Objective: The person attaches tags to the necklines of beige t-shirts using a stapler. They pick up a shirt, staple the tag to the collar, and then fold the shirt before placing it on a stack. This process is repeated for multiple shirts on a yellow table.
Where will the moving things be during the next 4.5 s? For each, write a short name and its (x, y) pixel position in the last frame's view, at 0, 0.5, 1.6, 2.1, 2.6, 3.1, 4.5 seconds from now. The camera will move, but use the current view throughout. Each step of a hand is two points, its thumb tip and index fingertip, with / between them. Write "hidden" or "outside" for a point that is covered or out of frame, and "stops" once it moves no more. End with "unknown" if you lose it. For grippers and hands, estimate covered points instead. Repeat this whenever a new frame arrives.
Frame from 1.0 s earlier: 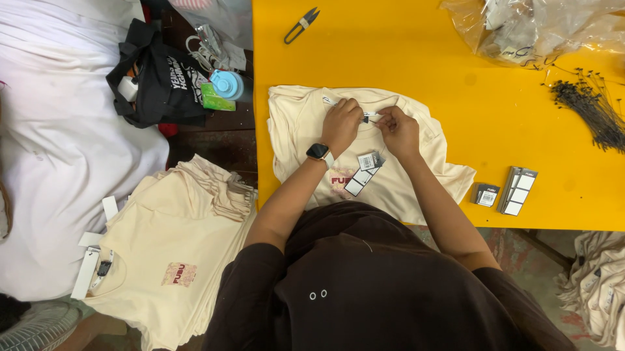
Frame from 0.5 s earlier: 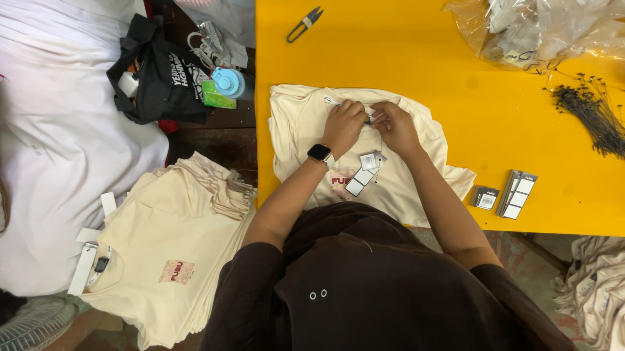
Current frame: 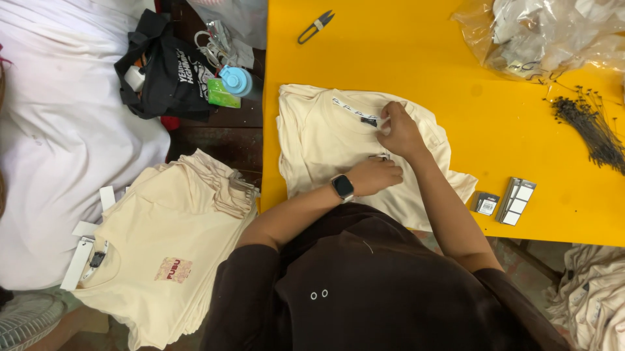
beige FUBU t-shirt: (363, 158) (362, 158) (360, 161) (360, 161) (363, 162) (365, 173) (200, 330)
bunch of black and white hang tags: (381, 158) (373, 148) (363, 152) (363, 151) (363, 151) (363, 151) hidden
left hand: (390, 177)/(395, 179) (389, 164)/(387, 169) (360, 124)/(362, 123) (331, 141)/(334, 134) (275, 184)/(279, 192) (281, 219)/(269, 212) outside
right hand: (381, 132)/(383, 117) (364, 124)/(367, 112) (364, 120)/(363, 122) (411, 141)/(423, 125) (455, 211)/(461, 214) (464, 204)/(473, 205) unknown

